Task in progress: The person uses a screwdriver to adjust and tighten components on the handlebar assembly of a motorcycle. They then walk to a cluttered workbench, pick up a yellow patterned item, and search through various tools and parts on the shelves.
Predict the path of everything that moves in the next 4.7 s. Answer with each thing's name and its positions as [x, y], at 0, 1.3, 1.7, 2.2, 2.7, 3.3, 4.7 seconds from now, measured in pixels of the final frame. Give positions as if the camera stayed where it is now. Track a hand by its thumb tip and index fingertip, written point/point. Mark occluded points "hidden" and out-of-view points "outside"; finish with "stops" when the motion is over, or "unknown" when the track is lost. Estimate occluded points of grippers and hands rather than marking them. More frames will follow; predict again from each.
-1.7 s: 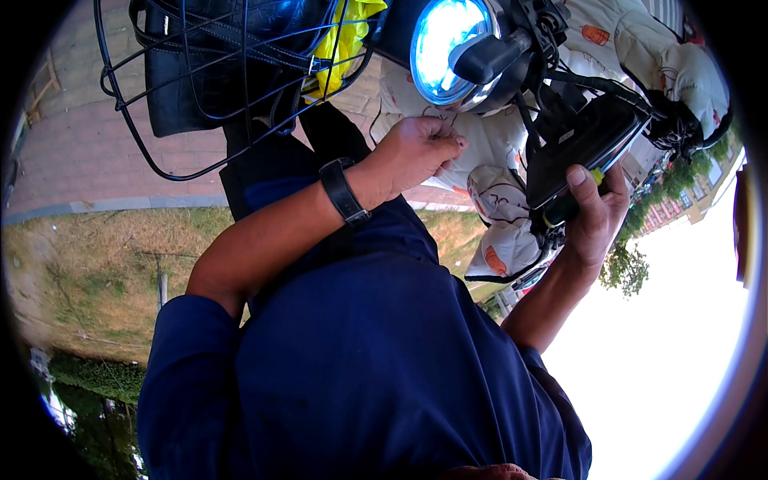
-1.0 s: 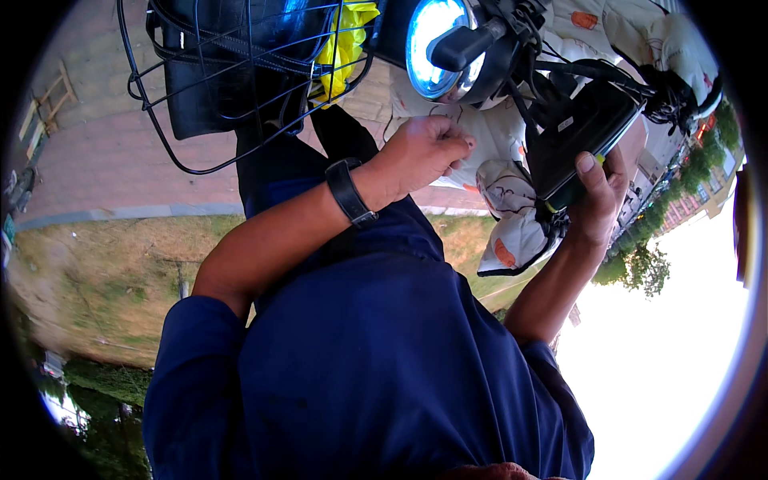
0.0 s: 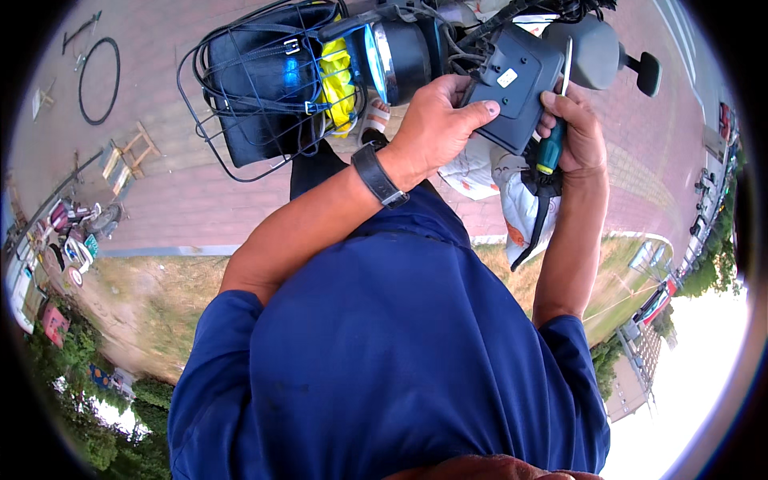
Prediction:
green and yellow screwdriver: [554, 130] [545, 123] [549, 122] [551, 122] [551, 126] [542, 125] [551, 145]
left hand: [494, 107]/[486, 93] [492, 108]/[471, 87] [487, 105]/[480, 98] [483, 102]/[491, 103] [482, 101]/[500, 106] [487, 99]/[513, 105] [468, 87]/[480, 88]
right hand: [550, 97]/[536, 77] [537, 85]/[531, 80] [541, 83]/[534, 79] [547, 80]/[537, 76] [547, 87]/[532, 71] [533, 90]/[524, 67] [555, 106]/[547, 90]

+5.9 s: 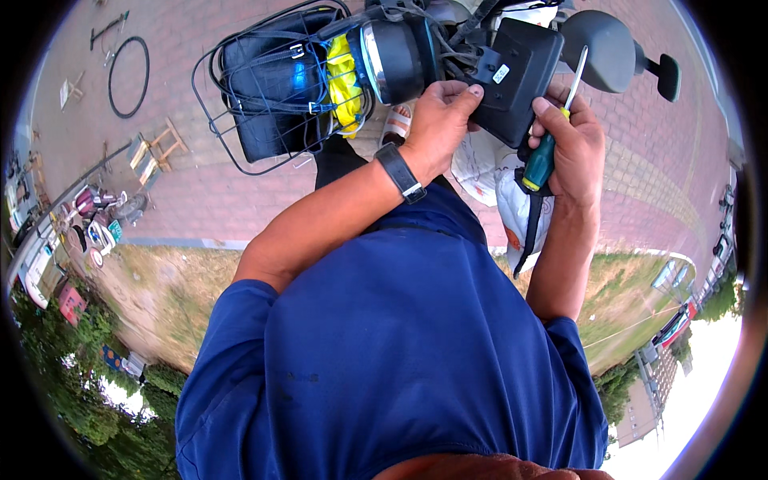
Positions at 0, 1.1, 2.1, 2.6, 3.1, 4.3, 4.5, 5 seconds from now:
black scooter display unit: [516, 82] [476, 91] [452, 110] [452, 110] [452, 110] hidden hidden hidden
green and yellow screwdriver: [550, 142] [529, 131] [427, 136] [371, 163] [375, 135] hidden hidden [114, 25]
left hand: [477, 86]/[471, 90] [463, 105]/[452, 97] [349, 154]/[376, 156] [270, 213]/[284, 209] [246, 281]/[254, 279] [146, 204]/[151, 209] [117, 181]/[124, 180] [92, 169]/[94, 168]
right hand: [542, 101]/[539, 88] [540, 99]/[555, 75] [366, 202]/[357, 179] [318, 209]/[330, 197] [340, 169]/[351, 150] [193, 83]/[203, 79] [151, 78]/[163, 72] [114, 52]/[121, 46]

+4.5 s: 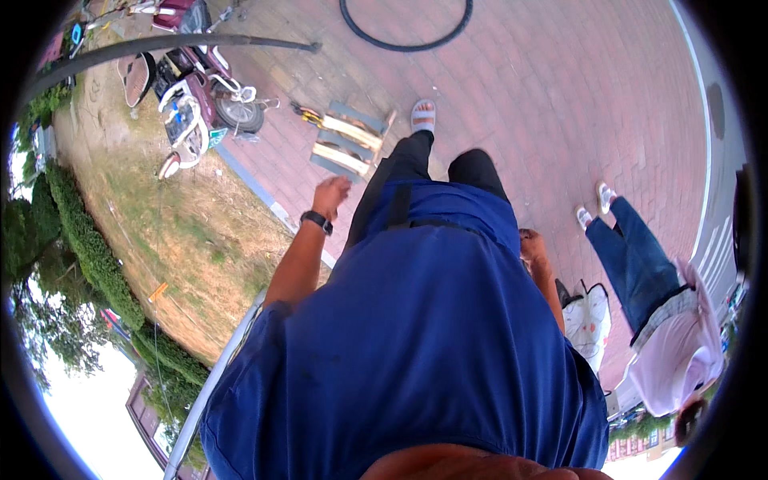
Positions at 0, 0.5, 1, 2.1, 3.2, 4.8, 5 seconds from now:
left hand: [343, 177]/[347, 180] [310, 90]/[315, 93] outside/[320, 5] outside unknown
right hand: [515, 233]/[516, 229] [520, 75]/[523, 77] outside unknown

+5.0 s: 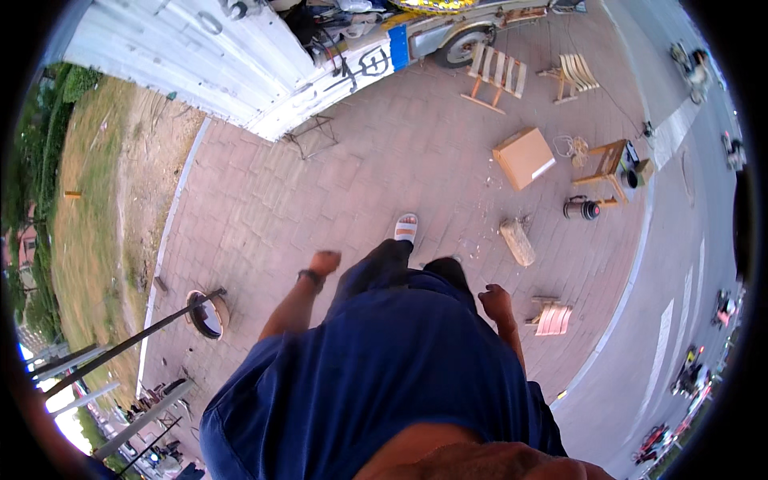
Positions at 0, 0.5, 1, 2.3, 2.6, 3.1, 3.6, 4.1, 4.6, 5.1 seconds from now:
tire in yellow patterned wrapping: [432, 4] [432, 4] [438, 10] outside outside outside outside hidden hidden hidden
left hand: [337, 259]/[337, 258] [354, 181]/[355, 188] [400, 168]/[395, 167] outside outside outside unknown
right hand: [482, 291]/[490, 284] [496, 97]/[498, 83] [455, 23]/[440, 5] outside outside outside unknown

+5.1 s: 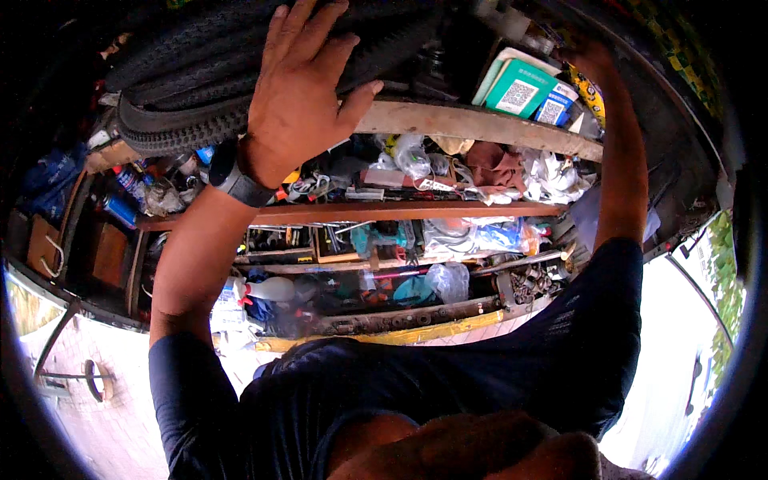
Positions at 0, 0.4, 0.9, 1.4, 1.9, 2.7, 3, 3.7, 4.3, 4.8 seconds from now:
silver plastic packet with barcode label: [229, 310] [229, 310] [229, 310] [229, 310] [224, 300] [271, 290] [281, 296] [291, 294] [340, 175] [357, 155]
left hand: [380, 78]/[372, 36] [382, 80]/[358, 40] [255, 267]/[245, 250] [241, 310]/[220, 301] [234, 307]/[229, 304] [276, 305]/[282, 299] [280, 289]/[289, 288] [286, 286]/[298, 281] [253, 343]/[265, 338] [242, 376]/[253, 371]
right hand: [567, 51]/[571, 36] [583, 64]/[593, 53] [418, 309]/[433, 292] [403, 404]/[418, 391] [377, 402]/[390, 386] [299, 299]/[302, 292] [309, 296]/[311, 293] [326, 306]/[323, 293] [350, 164]/[355, 152] [360, 141]/[365, 138]

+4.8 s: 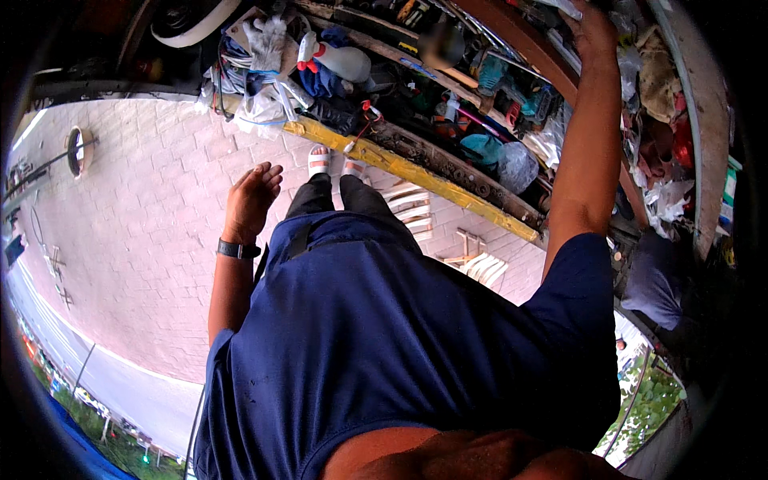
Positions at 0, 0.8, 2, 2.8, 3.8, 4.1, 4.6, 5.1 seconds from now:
silver plastic packet with barcode label: [564, 5] hidden [570, 31] [375, 153] [375, 141] [509, 47] outside hidden
left hand: [256, 169]/[272, 164] [241, 167]/[250, 169] [301, 182]/[309, 175] [356, 156]/[360, 128] [345, 156]/[355, 130] [332, 167]/[341, 144] [319, 188]/[323, 182] [334, 186]/[338, 186]
right hand: outside outside/[592, 12] [587, 38]/[590, 19] [414, 162]/[411, 131] [413, 139]/[402, 116] [544, 59]/[545, 41] [569, 20]/[590, 11] [408, 171]/[410, 156]

